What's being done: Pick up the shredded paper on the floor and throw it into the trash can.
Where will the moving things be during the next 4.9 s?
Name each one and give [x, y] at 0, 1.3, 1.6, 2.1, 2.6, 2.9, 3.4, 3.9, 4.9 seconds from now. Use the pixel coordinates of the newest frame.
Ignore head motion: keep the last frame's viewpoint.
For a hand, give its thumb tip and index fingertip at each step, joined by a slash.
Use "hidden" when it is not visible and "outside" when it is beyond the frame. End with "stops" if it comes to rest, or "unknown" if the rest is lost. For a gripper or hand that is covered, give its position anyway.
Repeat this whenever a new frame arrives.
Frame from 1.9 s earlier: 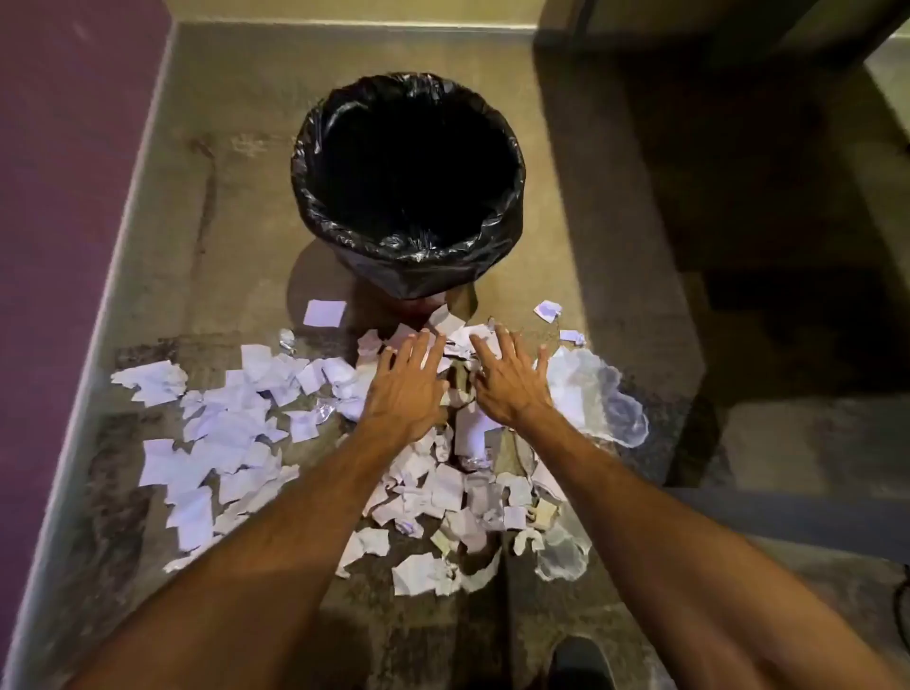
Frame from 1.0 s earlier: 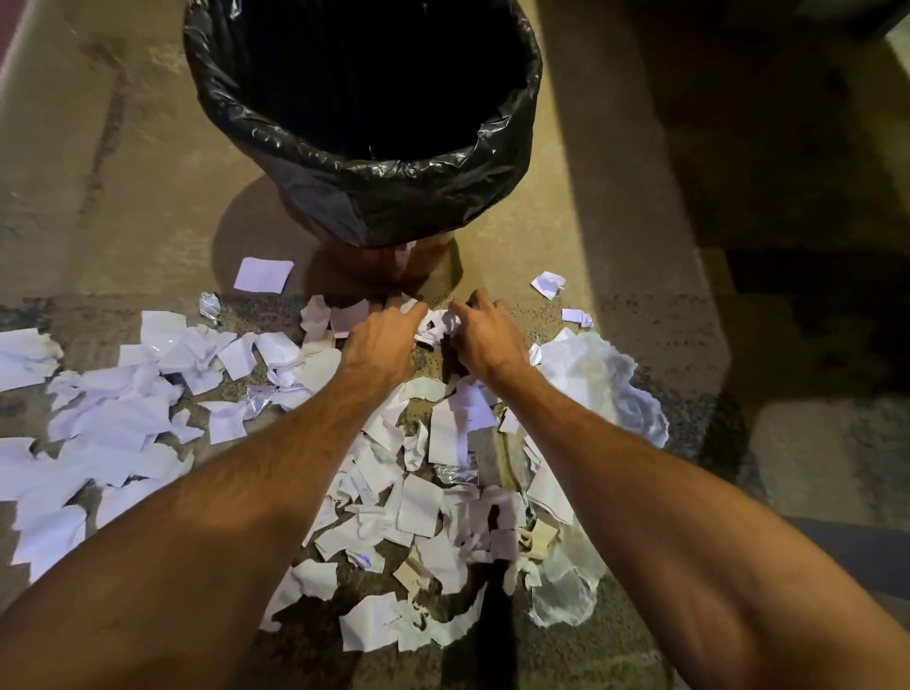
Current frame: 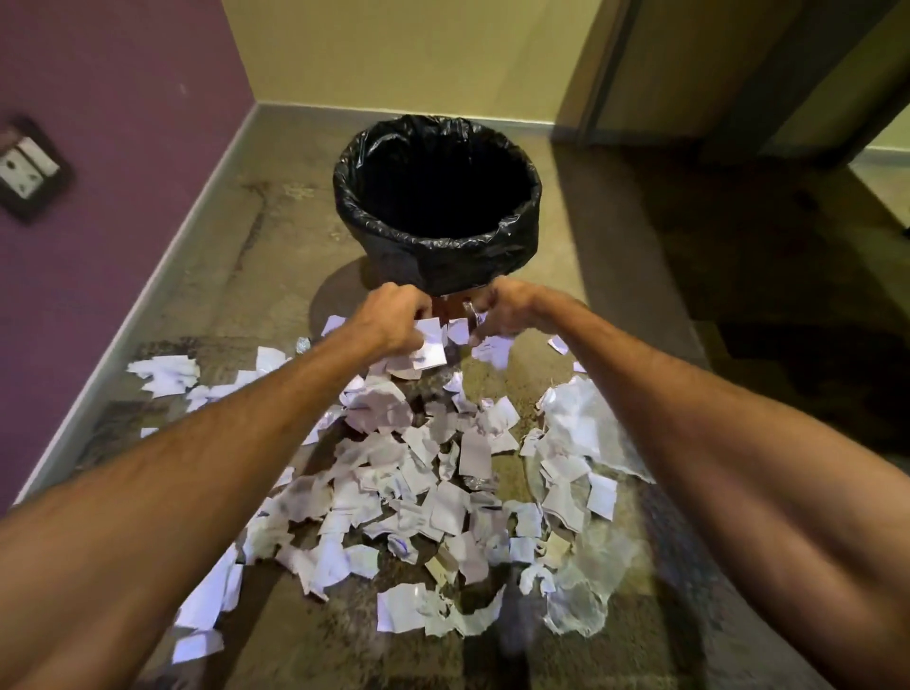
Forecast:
crumpled white tissue and paper scraps: [583, 420] [583, 420] [583, 420] [566, 408] [544, 429] [540, 433] [558, 358] [506, 175] hidden
left hand: [410, 338]/[417, 334] [438, 190]/[434, 180] [488, 216]/[495, 206] [528, 426]/[532, 365] [492, 431]/[509, 397] [487, 417]/[502, 403] [495, 344]/[506, 331] [456, 162]/[448, 156] [462, 193]/[460, 174]
right hand: [474, 345]/[486, 334] [465, 175]/[458, 174] [553, 163]/[537, 165] [566, 412]/[580, 372] [545, 441]/[538, 393] [545, 427]/[542, 408] [554, 350]/[556, 335] [509, 145]/[522, 126] [505, 161]/[491, 152]

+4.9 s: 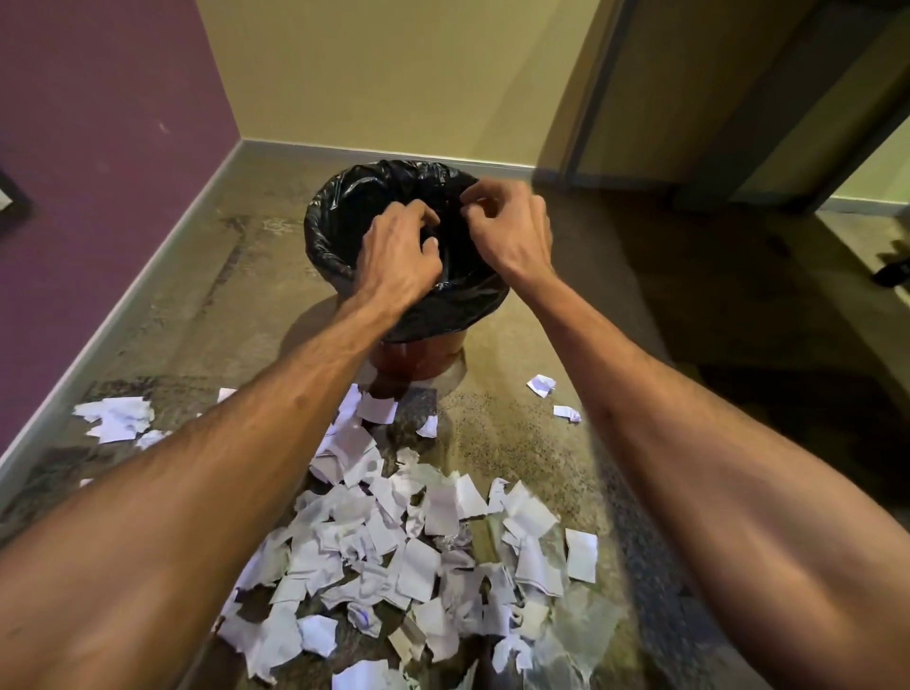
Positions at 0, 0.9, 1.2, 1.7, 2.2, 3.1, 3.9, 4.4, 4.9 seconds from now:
translucent tissue and paper scraps: [566, 612] [566, 612] [566, 612] [566, 612] [557, 587] [516, 530] [463, 258] [424, 226] hidden
left hand: [433, 236]/[432, 217] [538, 408]/[555, 381] [530, 417]/[542, 391] [516, 478]/[509, 476] [520, 577]/[567, 494] [483, 482]/[497, 461] [390, 249]/[401, 235] [386, 239]/[386, 208] [402, 260]/[402, 221]
right hand: [476, 206]/[463, 197] [560, 458]/[558, 406] [564, 443]/[565, 427] [578, 512]/[571, 503] [562, 618]/[580, 518] [549, 538]/[549, 521] [500, 251]/[507, 245] [456, 203]/[455, 184] [462, 220]/[453, 204]

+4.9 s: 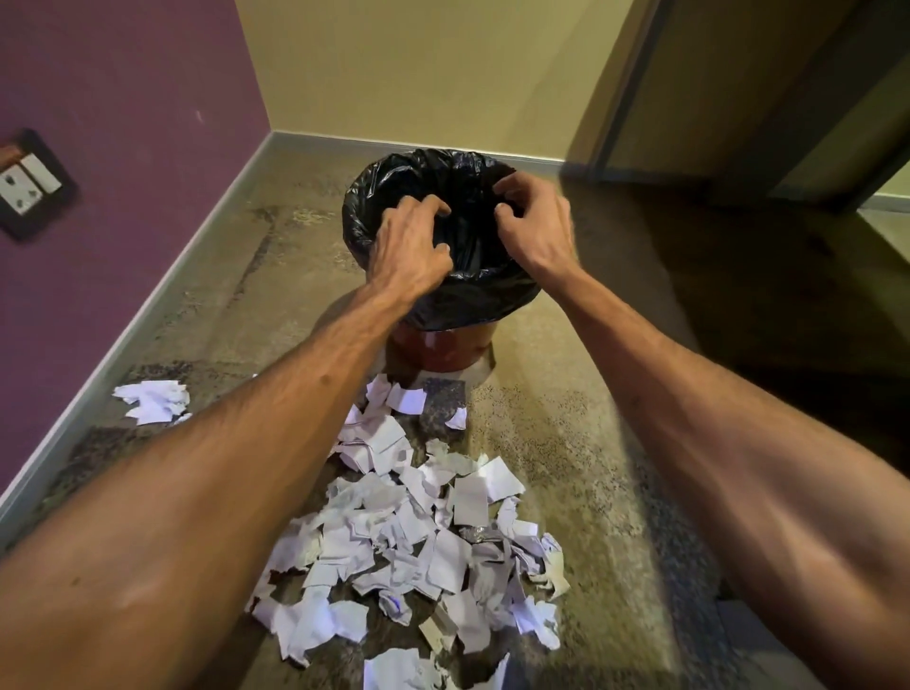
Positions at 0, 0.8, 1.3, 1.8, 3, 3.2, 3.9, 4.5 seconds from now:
large handful of white paper scraps: [469, 566] [481, 548] [483, 560] [476, 549] [485, 409] [482, 346] [458, 181] hidden
left hand: [441, 247]/[442, 207] [471, 574]/[487, 502] [460, 570]/[475, 539] [448, 535]/[445, 539] [442, 426]/[438, 414] [441, 364]/[437, 347] [423, 184]/[410, 182] [426, 214]/[432, 203]
right hand: [505, 207]/[495, 191] [501, 548]/[503, 484] [518, 586]/[506, 528] [521, 570]/[504, 530] [517, 435]/[508, 421] [520, 366]/[517, 355] [488, 181]/[491, 160] [508, 204]/[486, 182]

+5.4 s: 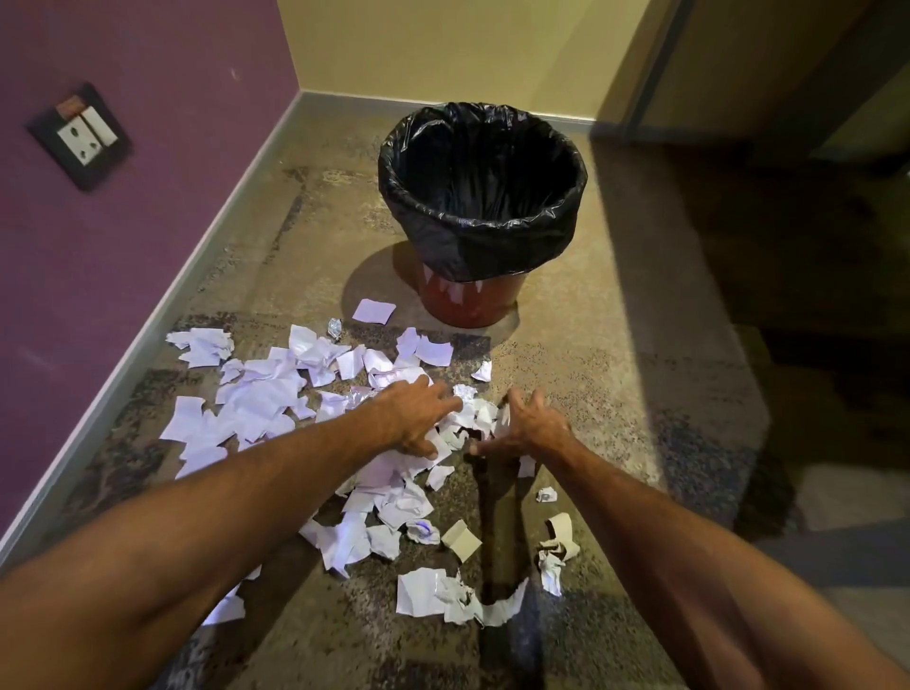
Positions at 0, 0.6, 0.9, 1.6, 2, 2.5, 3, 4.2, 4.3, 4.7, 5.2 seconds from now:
handful of white paper scraps: [476, 417] [459, 415] [456, 407] [472, 219] [480, 112] hidden hidden hidden hidden hidden hidden
handful of white paper scraps: hidden hidden [397, 377] [397, 377] [397, 377] [397, 377] [397, 377] [373, 378] [374, 377] [367, 370] [387, 231]
left hand: [435, 453]/[456, 403] [432, 427]/[447, 394] [435, 404]/[429, 400] [441, 233]/[428, 231] [456, 124]/[440, 129] [468, 175]/[458, 158] [388, 318]/[383, 309] [357, 409]/[350, 387] [352, 408]/[350, 388] [337, 384]/[340, 373] [382, 235]/[368, 233]
right hand: [470, 451]/[513, 388] [454, 432]/[453, 392] [481, 427]/[475, 421] [499, 245]/[504, 237] [502, 111]/[514, 100] [523, 155]/[507, 144] [435, 280]/[433, 285] [400, 388]/[393, 376] [397, 387]/[397, 381] [420, 371]/[421, 372] [414, 246]/[426, 244]

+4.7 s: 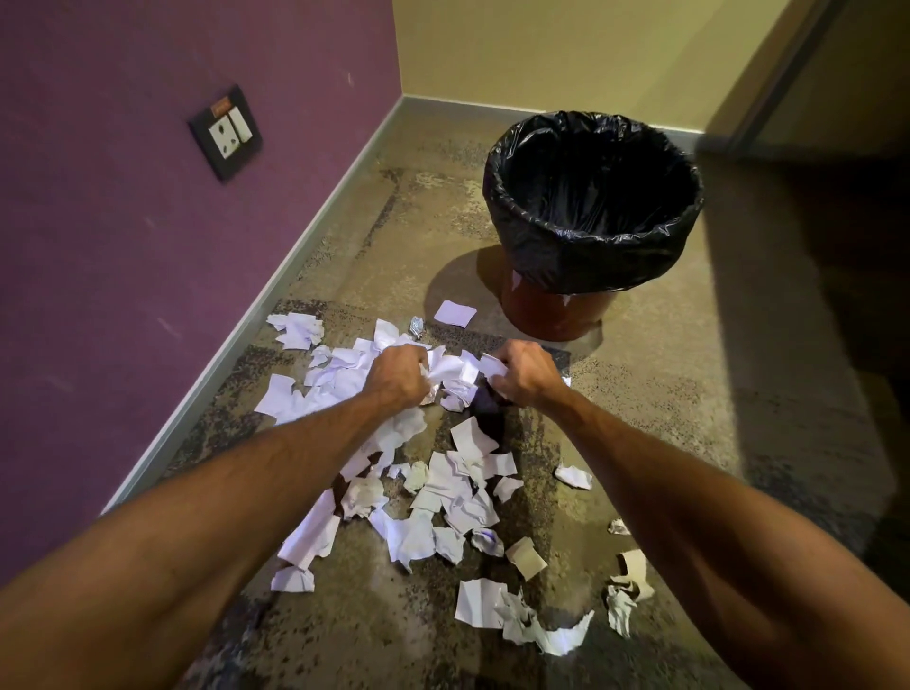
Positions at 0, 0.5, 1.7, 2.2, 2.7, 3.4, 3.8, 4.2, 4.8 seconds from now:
handful of white paper scraps: [452, 373] [504, 239] [636, 232] [636, 232] [636, 232] hidden hidden hidden hidden
white and cream paper scraps: [518, 617] [518, 617] [518, 617] [518, 617] [518, 617] [548, 627] [523, 622] [519, 588] [574, 375]
left hand: [419, 382]/[422, 372] [489, 242]/[476, 238] [597, 145]/[581, 156] [560, 320]/[571, 307] [566, 568]/[547, 503] [512, 655]/[539, 562] [496, 637]/[525, 568] [500, 605]/[504, 583] [554, 377]/[546, 374]
right hand: [501, 379]/[502, 381] [521, 255]/[533, 254] [635, 163]/[622, 156] [618, 345]/[603, 341] [572, 517]/[564, 492] [605, 674]/[625, 563] outside/[558, 585] [515, 606]/[515, 584] [562, 380]/[577, 384]

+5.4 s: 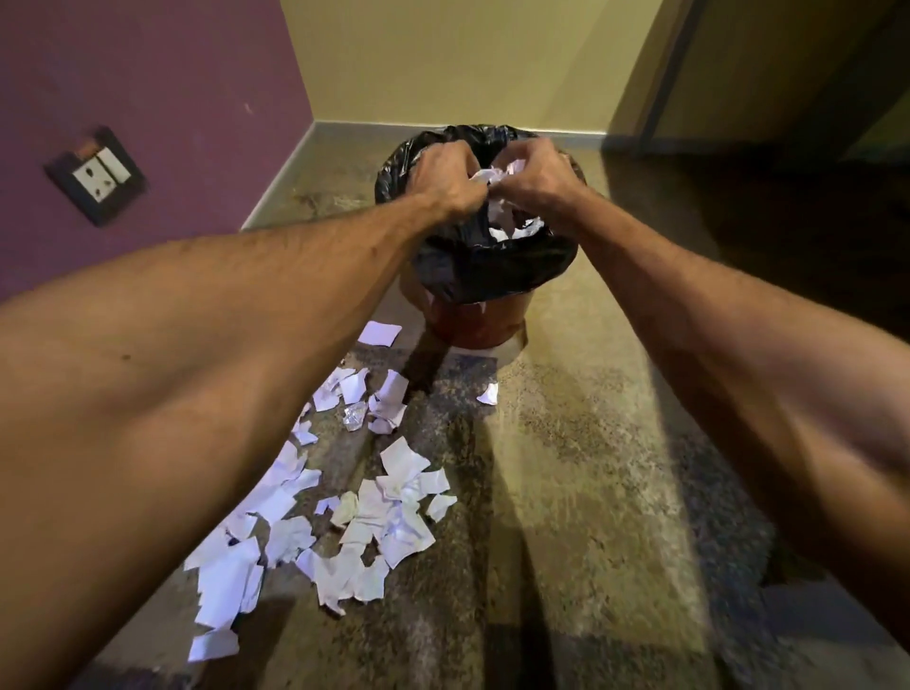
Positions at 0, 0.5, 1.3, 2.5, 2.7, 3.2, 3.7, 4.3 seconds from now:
handful of white paper scraps: [363, 391] [363, 391] [356, 382] [368, 399] [368, 406] [355, 417] [378, 343] [478, 149]
left hand: [483, 179]/[477, 175] [365, 210]/[376, 208] [341, 354]/[336, 326] [364, 433]/[349, 381] [345, 448]/[347, 387] [320, 418]/[320, 415] [335, 347]/[332, 349] [441, 170]/[439, 170]
right hand: [485, 196]/[491, 185] [430, 218]/[428, 221] [379, 361]/[371, 331] [391, 373]/[375, 369] [367, 412]/[378, 372] [375, 419]/[376, 406] [390, 358]/[388, 349] [495, 171]/[495, 168]

